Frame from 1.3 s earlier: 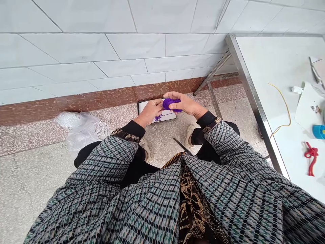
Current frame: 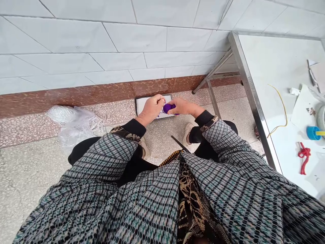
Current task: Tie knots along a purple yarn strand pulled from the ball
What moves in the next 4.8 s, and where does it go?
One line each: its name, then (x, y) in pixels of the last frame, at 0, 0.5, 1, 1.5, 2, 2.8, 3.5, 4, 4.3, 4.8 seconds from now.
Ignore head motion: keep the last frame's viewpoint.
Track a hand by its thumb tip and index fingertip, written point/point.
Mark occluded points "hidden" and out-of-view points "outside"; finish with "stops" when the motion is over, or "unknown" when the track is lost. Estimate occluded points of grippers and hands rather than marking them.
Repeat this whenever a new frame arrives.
large purple yarn ball: (168, 108) (166, 109) (166, 112) (169, 113) (166, 112) (162, 107) (165, 95) (166, 93) (165, 95) (164, 100)
small purple yarn ball: hidden hidden hidden hidden (176, 116) (175, 112) (173, 106) (173, 104) (171, 106) hidden
tangled purple yarn strand: (161, 111) (159, 116) (155, 111) (147, 114) (154, 115) (150, 111) (157, 116) (156, 115) (157, 116) (158, 120)
left hand: (162, 101)/(164, 104) (157, 97)/(160, 99) (155, 96)/(157, 98) (160, 104)/(159, 106) (159, 94)/(155, 100) (149, 83)/(147, 93) (161, 90)/(156, 98) (165, 97)/(163, 106) (165, 98)/(161, 106) (166, 96)/(160, 107)
right hand: (169, 113)/(169, 113) (169, 114)/(171, 114) (169, 116)/(170, 117) (173, 117)/(173, 118) (168, 117)/(165, 116) (164, 111)/(158, 106) (161, 99)/(160, 94) (161, 91)/(166, 98) (163, 94)/(165, 99) (163, 102)/(162, 102)

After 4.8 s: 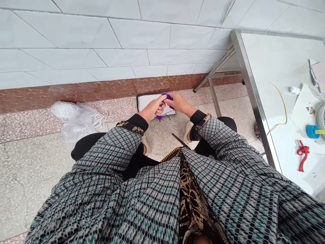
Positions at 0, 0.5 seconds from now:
large purple yarn ball: (166, 98) (154, 90)
left hand: (168, 94)/(162, 104) (152, 80)/(152, 95)
right hand: (165, 99)/(164, 99) (173, 114)/(172, 108)

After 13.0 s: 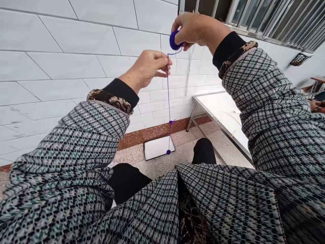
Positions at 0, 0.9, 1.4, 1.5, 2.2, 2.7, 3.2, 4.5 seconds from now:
large purple yarn ball: (175, 41) (166, 61) (159, 74) (155, 68) (158, 61) (191, 60) (197, 52) outside
small purple yarn ball: (169, 152) (161, 151) (161, 153) (162, 151) (164, 146) (164, 146) (166, 148) (159, 147)
tangled purple yarn strand: (171, 123) (161, 113) (157, 117) (157, 112) (160, 110) (156, 96) (160, 94) (158, 85)
left hand: (170, 62)/(168, 63) (168, 77)/(167, 78) (156, 83)/(155, 89) (151, 88)/(153, 94) (158, 111)/(158, 109) (141, 107)/(141, 114) (131, 119)/(133, 124) (157, 81)/(158, 82)

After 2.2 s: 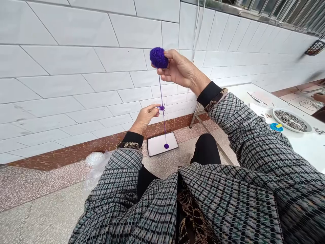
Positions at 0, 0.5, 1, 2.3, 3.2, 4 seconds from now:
large purple yarn ball: (159, 58) (193, 55) (200, 46) outside (182, 24) (194, 23)
small purple yarn ball: (167, 146) (166, 144) (168, 146) (161, 151) (163, 151) (159, 163)
tangled purple yarn strand: (162, 108) (157, 94) (161, 92) (160, 83) (156, 90) (144, 60)
left hand: (160, 109)/(160, 107) (143, 105)/(144, 112) (134, 117)/(136, 122) (158, 79)/(159, 79) (151, 79)/(149, 78) (113, 60)/(118, 72)
right hand: (157, 49)/(160, 55) (196, 36)/(194, 54) (203, 30)/(199, 47) outside (181, 6)/(180, 25) (196, 8)/(194, 25)

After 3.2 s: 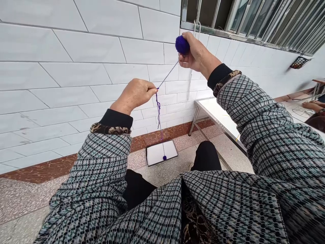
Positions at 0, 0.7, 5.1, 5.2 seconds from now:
large purple yarn ball: (182, 45) (192, 44) outside outside
small purple yarn ball: (165, 158) (160, 170) (165, 163) (165, 164)
tangled purple yarn strand: (158, 99) (148, 74) (152, 121) (155, 123)
left hand: (154, 89)/(152, 89) (120, 74)/(124, 83) (146, 43)/(138, 53) (146, 39)/(136, 49)
right hand: (181, 31)/(181, 45) (193, 33)/(192, 45) outside outside

